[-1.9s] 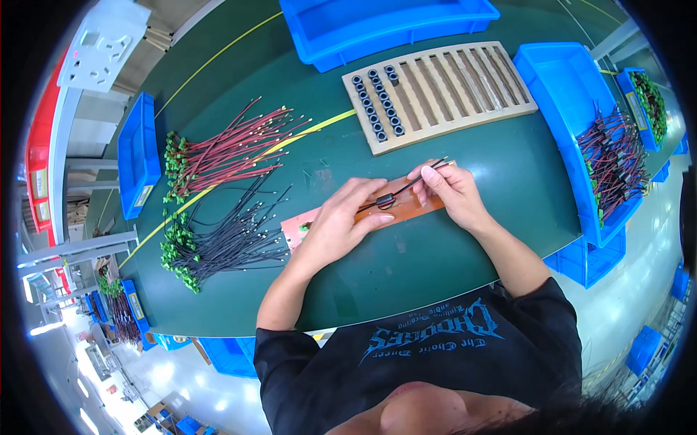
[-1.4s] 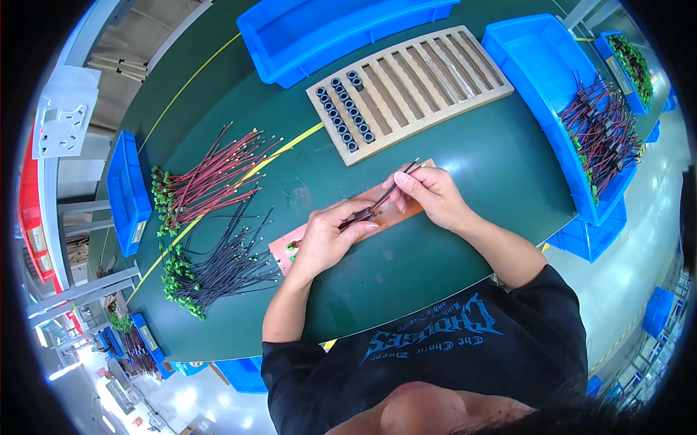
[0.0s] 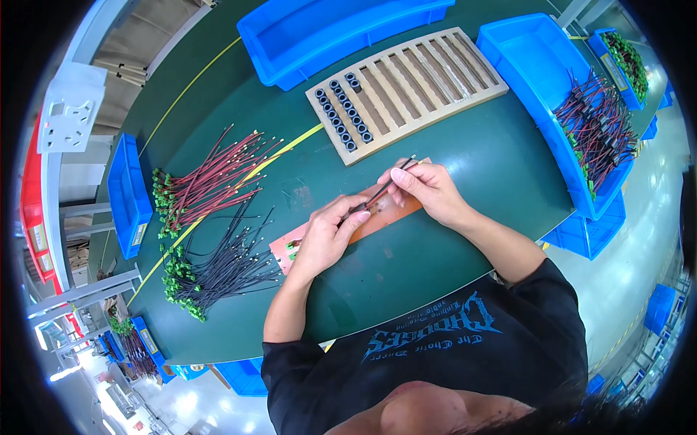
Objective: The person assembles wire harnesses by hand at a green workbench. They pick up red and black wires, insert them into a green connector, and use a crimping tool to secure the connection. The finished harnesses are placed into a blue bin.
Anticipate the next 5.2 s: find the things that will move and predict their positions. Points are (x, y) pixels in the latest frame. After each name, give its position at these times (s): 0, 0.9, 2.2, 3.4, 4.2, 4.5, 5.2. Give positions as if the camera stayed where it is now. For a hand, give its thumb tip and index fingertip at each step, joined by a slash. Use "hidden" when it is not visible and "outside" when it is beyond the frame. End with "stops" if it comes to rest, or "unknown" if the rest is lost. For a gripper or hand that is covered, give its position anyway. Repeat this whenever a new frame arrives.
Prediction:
red and black wire harness with ferrite core and green connectors: (358, 209) (367, 149) (364, 160) (370, 162) (380, 145) (371, 157) (369, 156)
left hand: (363, 216)/(365, 199) (384, 240)/(380, 212) (400, 265)/(406, 247) (396, 261)/(370, 213) (397, 265)/(369, 227) (398, 267)/(380, 235) (400, 269)/(399, 245)
right hand: (394, 175)/(382, 188) (346, 63)/(325, 81) (334, 76)/(316, 93) (344, 68)/(314, 89) unknown

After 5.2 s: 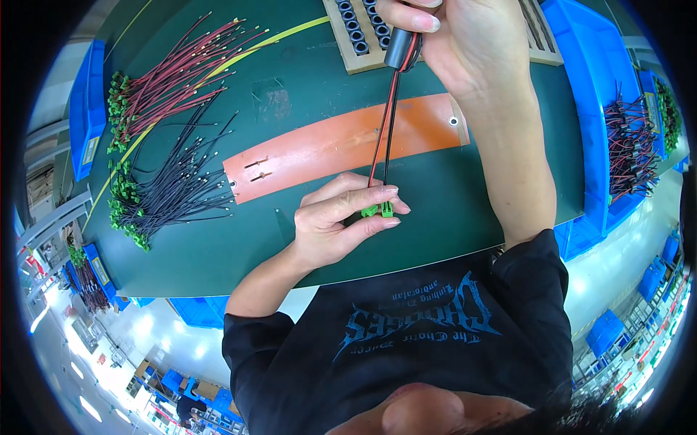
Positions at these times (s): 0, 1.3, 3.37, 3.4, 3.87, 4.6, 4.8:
red and black wire harness with ferrite core and green connectors: (402, 54) (361, 100) (321, 131) (315, 131) (332, 155) (338, 158) (322, 149)
left hand: (390, 222)/(399, 193) (367, 172)/(342, 120) (325, 139)/(337, 119) (320, 137)/(330, 118) (346, 161)/(361, 140) (347, 165)/(357, 142) (337, 155)/(345, 135)
right hand: outside outside (335, 47)/(321, 70) (335, 45)/(322, 69) (315, 63)/(305, 82) (317, 81)/(320, 93) (323, 73)/(324, 91)

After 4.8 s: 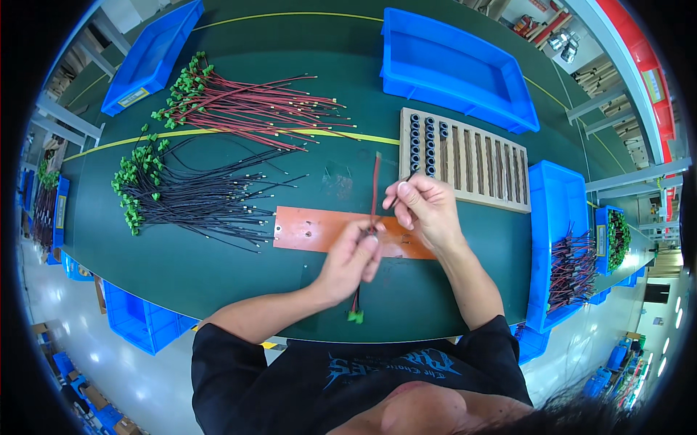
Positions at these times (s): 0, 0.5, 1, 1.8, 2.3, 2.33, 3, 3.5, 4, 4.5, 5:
red and black wire harness with ferrite core and green connectors: (369, 234) (378, 239) (380, 239) (373, 238) (417, 240) (441, 243) (594, 265) (584, 261) hidden hidden hidden
left hand: (376, 242)/(383, 230) (380, 245)/(389, 234) (381, 244)/(392, 239) (379, 248)/(387, 238) (381, 272)/(396, 245) (382, 277)/(396, 244) (388, 270)/(392, 256) (390, 269)/(394, 259) (393, 276)/(397, 269) (402, 274)/(403, 269) (295, 114)/(301, 109)
right hand: (398, 185)/(390, 196) (395, 185)/(378, 194) (400, 183)/(383, 200) (396, 185)/(384, 202) (431, 217)/(418, 239) (457, 215)/(438, 241) (610, 259)/(594, 260) (591, 252)/(592, 254) (558, 272)/(556, 265) (453, 148)/(462, 146) (443, 134)/(453, 133)

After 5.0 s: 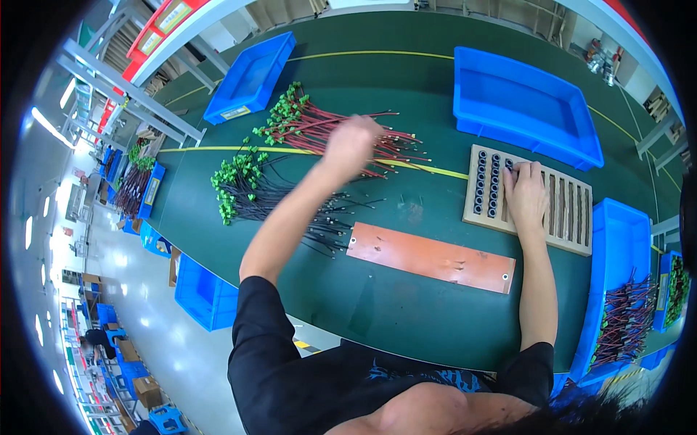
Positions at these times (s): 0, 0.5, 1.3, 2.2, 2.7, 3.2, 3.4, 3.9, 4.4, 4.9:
red and black wire pair with green connectors: hidden hidden (319, 163) (212, 118) (427, 272) (431, 273) (434, 274) (435, 277) (433, 284) (436, 285)
black cylindrical ferrite core: (510, 172) (510, 172) (508, 170) (529, 175) (507, 266) (504, 267) (510, 258) (502, 261) (482, 268) (485, 267)
left hand: (375, 146)/(381, 142) (344, 118)/(352, 114) (318, 171)/(326, 166) (203, 104)/(215, 108) (424, 273)/(427, 280) (430, 274)/(434, 281) (432, 274)/(435, 281) (434, 280)/(436, 285) (446, 279)/(449, 286) (446, 279)/(449, 288)
right hand: (508, 170)/(517, 170) (510, 169)/(518, 169) (508, 168)/(515, 168) (525, 169)/(521, 165) (507, 257)/(495, 234) (492, 264)/(495, 235) (520, 247)/(504, 242) (511, 248)/(498, 249) (493, 260)/(477, 236) (500, 258)/(477, 234)

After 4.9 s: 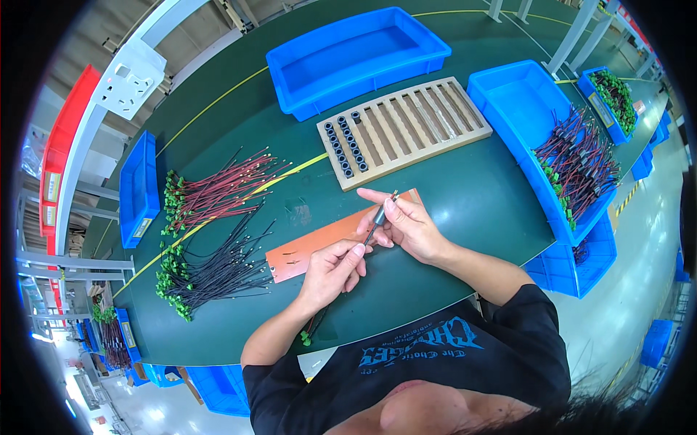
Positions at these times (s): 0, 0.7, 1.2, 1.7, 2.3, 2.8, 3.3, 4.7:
red and black wire pair with green connectors: (354, 259) (362, 253) (380, 221) (362, 220) (354, 230) (356, 226) (356, 226) (342, 223)
black cylindrical ferrite core: (380, 216) (399, 195) (393, 205) (338, 235) (333, 238) (332, 237) stops
left hand: (359, 248)/(371, 253) (356, 257)/(367, 262) (352, 259)/(357, 269) (299, 279)/(298, 258) (286, 263)/(279, 243) (288, 267)/(278, 248) (291, 271)/(285, 260) (290, 267)/(286, 251)
right hand: (390, 199)/(360, 193) (409, 179)/(382, 183) (397, 197)/(377, 205) (343, 223)/(333, 235) (337, 230)/(325, 239) (336, 227)/(325, 239) (337, 225)/(325, 237) (323, 229)/(315, 236)

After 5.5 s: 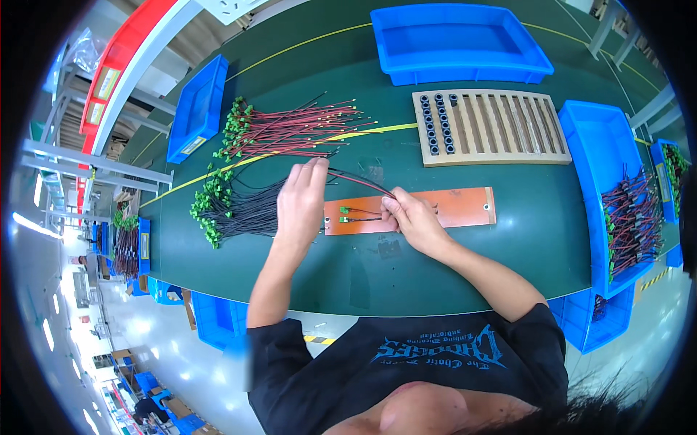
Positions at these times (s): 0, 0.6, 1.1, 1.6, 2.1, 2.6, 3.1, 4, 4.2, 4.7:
red and black wire pair with green connectors: (376, 187) (379, 193) (388, 196) (391, 201) (389, 202) (376, 188) (385, 180) (407, 191) (410, 192) (415, 206)
black cylindrical ferrite core: (392, 213) (401, 212) hidden hidden hidden (394, 212) (394, 205) (425, 199) stops
left hand: (318, 180)/(320, 161) (312, 195)/(317, 173) (369, 238)/(380, 212) (385, 256)/(405, 235) (396, 252)/(415, 235) (335, 187)/(340, 162) (365, 188)/(367, 178) (386, 194)/(392, 184) (392, 198)/(395, 188) (402, 215)/(400, 214)
right hand: (385, 200)/(388, 210) (394, 199)/(392, 207) (390, 202)/(389, 209) (383, 203)/(385, 208) (383, 203)/(385, 203) (387, 199)/(386, 209) (389, 200)/(388, 209) (425, 199)/(422, 193) (426, 198)/(423, 193) (429, 196)/(431, 192)

